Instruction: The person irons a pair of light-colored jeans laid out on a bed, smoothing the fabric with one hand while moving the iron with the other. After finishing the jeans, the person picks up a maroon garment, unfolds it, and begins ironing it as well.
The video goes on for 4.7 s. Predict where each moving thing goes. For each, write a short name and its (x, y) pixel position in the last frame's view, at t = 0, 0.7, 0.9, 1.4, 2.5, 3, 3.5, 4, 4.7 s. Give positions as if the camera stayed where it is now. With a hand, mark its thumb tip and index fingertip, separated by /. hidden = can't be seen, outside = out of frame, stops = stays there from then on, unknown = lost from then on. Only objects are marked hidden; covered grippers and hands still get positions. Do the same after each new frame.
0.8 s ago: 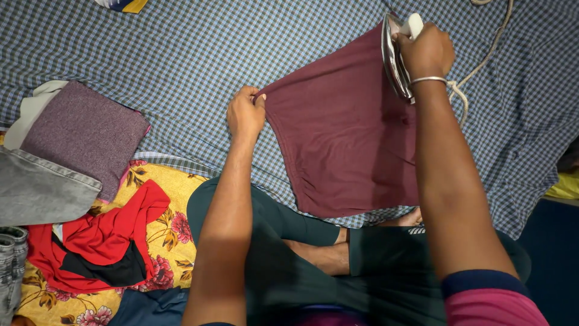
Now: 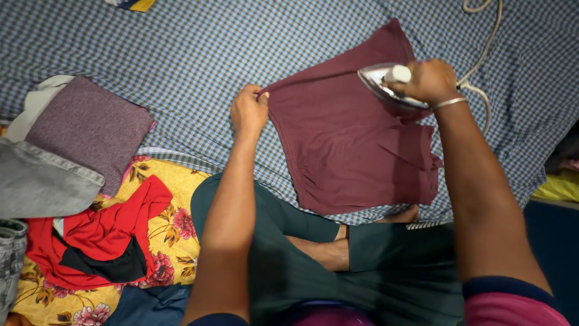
silver and white corded iron: (394, 87) (336, 89) (345, 82) (376, 71) (445, 91) (446, 120) (479, 114) (499, 117) (491, 124)
maroon shorts: (351, 129) (346, 132) (347, 130) (342, 129) (347, 128) (348, 122) (346, 112) (334, 102) (356, 115)
left hand: (266, 94)/(259, 92) (263, 95)/(257, 93) (263, 96)/(257, 93) (262, 96)/(257, 94) (257, 94)/(251, 91) (258, 98)/(247, 86) (302, 147)/(294, 133) (273, 112)/(261, 112) (293, 103)/(298, 94)
right hand: (385, 88)/(406, 78) (325, 82)/(346, 78) (336, 70)/(360, 69) (368, 54)/(394, 55) (446, 77)/(466, 78) (438, 112)/(454, 111) (484, 111)/(495, 106) (510, 113)/(518, 107) (502, 118)/(513, 116)

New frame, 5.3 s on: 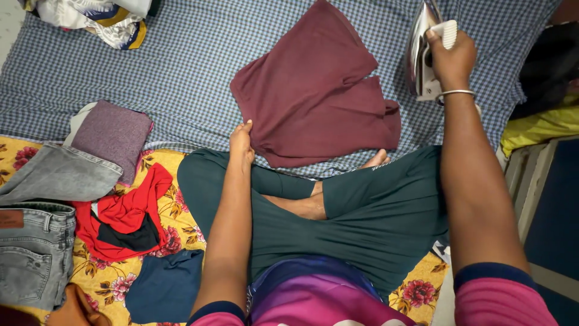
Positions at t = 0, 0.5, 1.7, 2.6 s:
silver and white corded iron: (427, 53) (371, 102) (319, 131) (292, 136)
left hand: (248, 120)/(252, 118) (249, 122)/(248, 119) (271, 148)/(265, 140) (276, 159)/(268, 158)
right hand: (433, 35)/(443, 36) (368, 105)/(376, 92) (314, 134)/(324, 119) (286, 141)/(298, 127)

